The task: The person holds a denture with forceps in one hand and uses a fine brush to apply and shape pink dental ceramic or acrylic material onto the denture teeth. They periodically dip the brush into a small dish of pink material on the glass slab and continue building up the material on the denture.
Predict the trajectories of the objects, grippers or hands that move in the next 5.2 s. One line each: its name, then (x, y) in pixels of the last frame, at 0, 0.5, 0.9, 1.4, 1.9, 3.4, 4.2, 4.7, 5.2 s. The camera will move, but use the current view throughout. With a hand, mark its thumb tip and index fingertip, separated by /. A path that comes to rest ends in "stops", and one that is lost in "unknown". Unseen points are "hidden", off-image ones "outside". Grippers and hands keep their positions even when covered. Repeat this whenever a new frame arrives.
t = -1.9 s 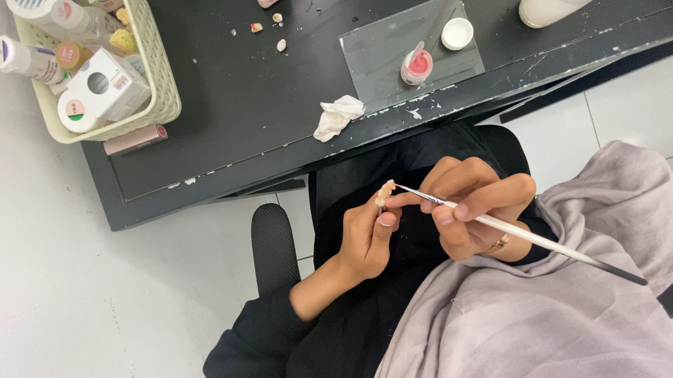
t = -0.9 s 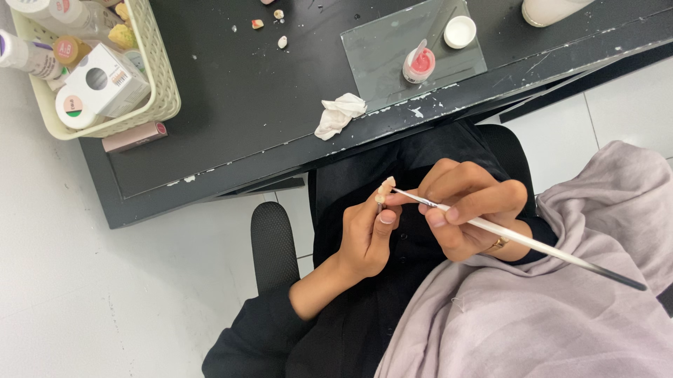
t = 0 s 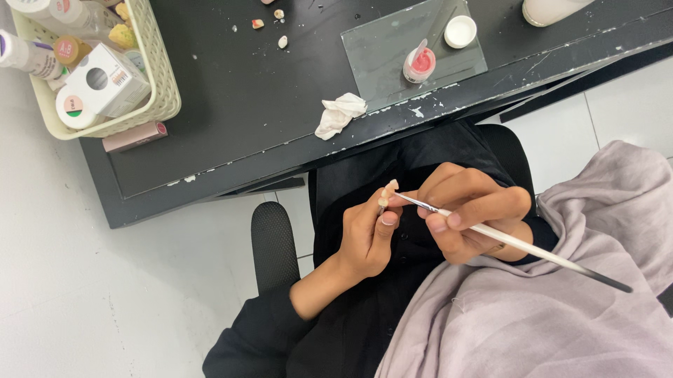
white fine brush with black end: (509, 240) (508, 241) (518, 243) (521, 239) (514, 216) (450, 181) (470, 162) outside hidden
small denture with pink gum: (388, 192) (387, 191) (386, 191) (388, 193) (388, 182) (357, 163) (355, 167) (370, 171) (372, 172)
metal forceps: (382, 211) (381, 210) (381, 210) (381, 211) (382, 203) (375, 183) (375, 188) (385, 192) (386, 191)
left hand: (392, 214)/(401, 182) (393, 214)/(399, 182) (392, 213)/(396, 180) (393, 217)/(398, 183) (374, 208)/(395, 174) (384, 190)/(387, 182) (368, 196)/(389, 206) (378, 197)/(395, 213) (380, 197)/(396, 213)
right hand: (430, 209)/(459, 207) (424, 210)/(453, 206) (430, 217)/(445, 215) (435, 214)/(452, 212) (446, 197)/(472, 187) (377, 180)/(379, 164) (473, 140)/(411, 125) outside/(641, 41) outside

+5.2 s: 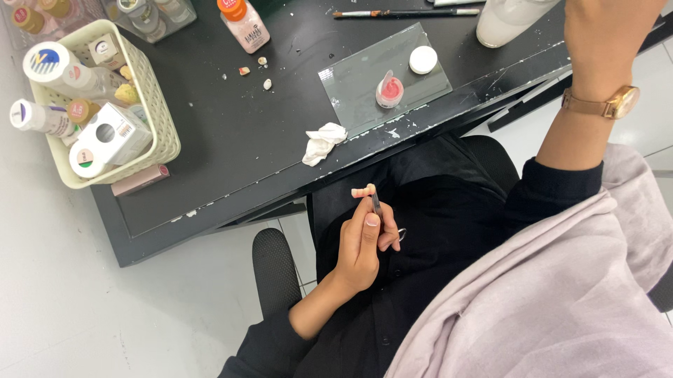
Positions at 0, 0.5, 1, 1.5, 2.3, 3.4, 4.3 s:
white fine brush with black end: hidden hidden hidden hidden (382, 158) (391, 166) (410, 144)
small denture with pink gum: (363, 191) (367, 192) (367, 191) (368, 193) (382, 199) stops
metal forceps: (377, 208) (380, 208) (379, 208) (381, 209) (390, 214) stops
left hand: (372, 215)/(390, 229) (375, 215)/(396, 225) (374, 216)/(395, 226) (376, 215)/(396, 225) (384, 220)/(402, 229) stops
right hand: outside/(586, 3) outside/(575, 11) outside/(571, 11) outside/(647, 23) (380, 167)/(390, 158) (387, 164)/(402, 163) (408, 128)/(421, 140)

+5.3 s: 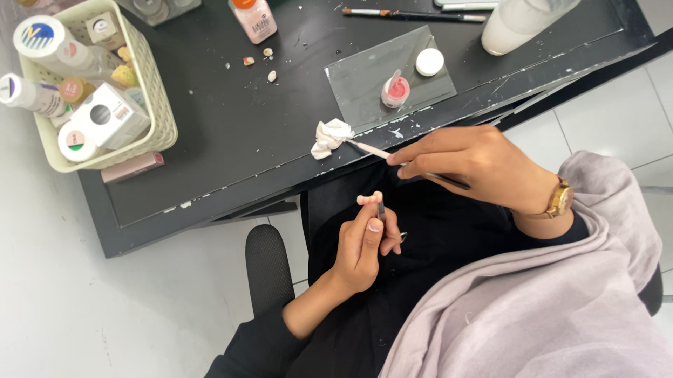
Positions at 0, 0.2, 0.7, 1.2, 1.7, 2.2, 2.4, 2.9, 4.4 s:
white fine brush with black end: (405, 163) (419, 158) (375, 176) (402, 168) (407, 150) (407, 155) (404, 162) (411, 156) (468, 215)
small denture with pink gum: (369, 198) (364, 201) (349, 204) (372, 200) (368, 199) (369, 200) (370, 199) (363, 193) (348, 191)
metal forceps: (382, 213) (377, 213) (367, 217) (383, 215) (381, 214) (382, 215) (381, 214) (379, 210) (366, 210)
left hand: (375, 223)/(384, 182) (370, 223)/(386, 205) (363, 223)/(384, 231) (377, 225)/(390, 189) (374, 223)/(392, 208) (374, 225)/(386, 189) (375, 225)/(391, 189) (371, 218)/(390, 232) (361, 216)/(380, 229)
right hand: (412, 175)/(406, 169) (419, 163)/(422, 157) (376, 182)/(401, 187) (399, 164)/(425, 175) (403, 135)/(409, 144) (389, 150)/(410, 156) (387, 152)/(409, 159) (389, 151)/(385, 143) (411, 206)/(430, 199)

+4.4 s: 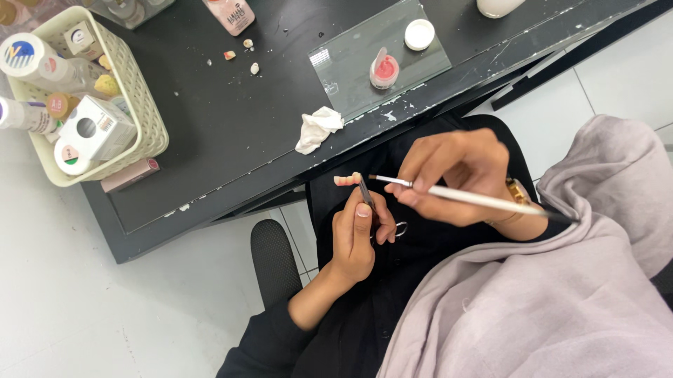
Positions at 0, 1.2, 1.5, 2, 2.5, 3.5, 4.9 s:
white fine brush with black end: (470, 197) (479, 233) (481, 233) (486, 234) (491, 228) stops
small denture with pink gum: (347, 180) (361, 188) (364, 190) (365, 190) (364, 191) (368, 194) (369, 196)
metal forceps: (367, 197) (375, 204) (376, 203) (376, 203) (377, 205) stops
left hand: (361, 205)/(383, 216) (369, 209)/(389, 198) (370, 210)/(389, 198) (372, 208)/(388, 203) (372, 210)/(389, 211) (375, 212)/(392, 202) (375, 214)/(388, 192)
right hand: (409, 192)/(428, 183) (394, 203)/(423, 206) (394, 202)/(423, 204) (396, 200)/(423, 205) (402, 199)/(432, 204) stops

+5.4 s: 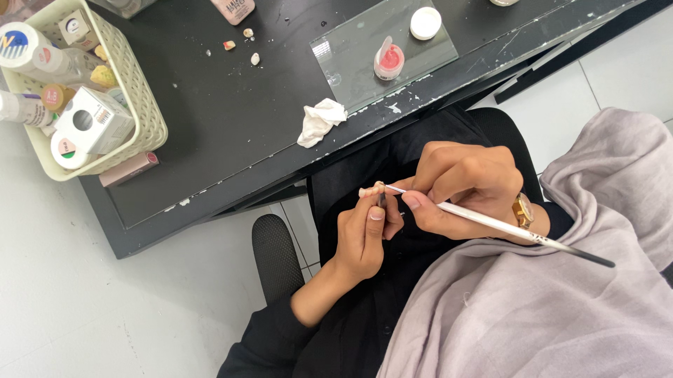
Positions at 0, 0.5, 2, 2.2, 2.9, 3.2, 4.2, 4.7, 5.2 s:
left hand: (377, 207)/(393, 187) (377, 207)/(398, 187) (376, 206)/(399, 203) (376, 206)/(399, 208) (377, 207)/(401, 197) (377, 206)/(399, 206) (377, 206)/(399, 202) (376, 206)/(396, 216) (376, 206)/(399, 211)

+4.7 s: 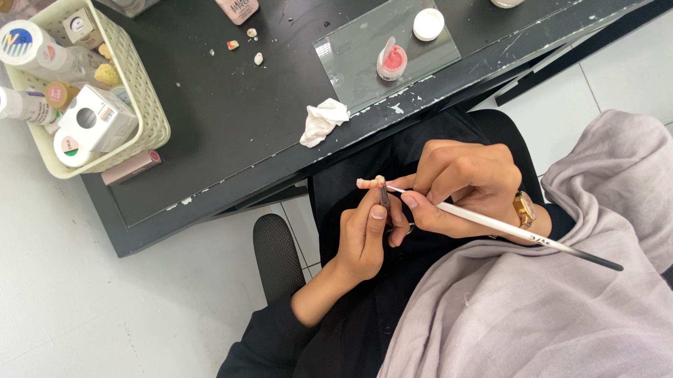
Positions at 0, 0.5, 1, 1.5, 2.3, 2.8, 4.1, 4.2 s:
white fine brush with black end: (501, 226) (500, 224) (501, 223) (492, 222) (495, 210) (503, 200) (495, 199) (498, 196)
small denture with pink gum: (370, 183) (372, 183) (374, 183) (365, 184) (368, 182) (374, 178) (354, 179) (353, 178)
metal forceps: (385, 202) (386, 202) (388, 201) (381, 201) (383, 199) (386, 197) (373, 198) (372, 196)
left hand: (377, 206)/(397, 217) (377, 207)/(400, 211) (379, 207)/(402, 193) (373, 207)/(395, 193) (375, 205)/(396, 215) (377, 204)/(400, 211) (365, 204)/(388, 213) (364, 203)/(386, 213)
right hand: (404, 194)/(431, 200) (407, 191)/(436, 197) (407, 190)/(437, 196) (405, 188)/(433, 196) (412, 182)/(442, 187) (417, 171)/(447, 176) (405, 178)/(435, 184) (406, 175)/(437, 182)

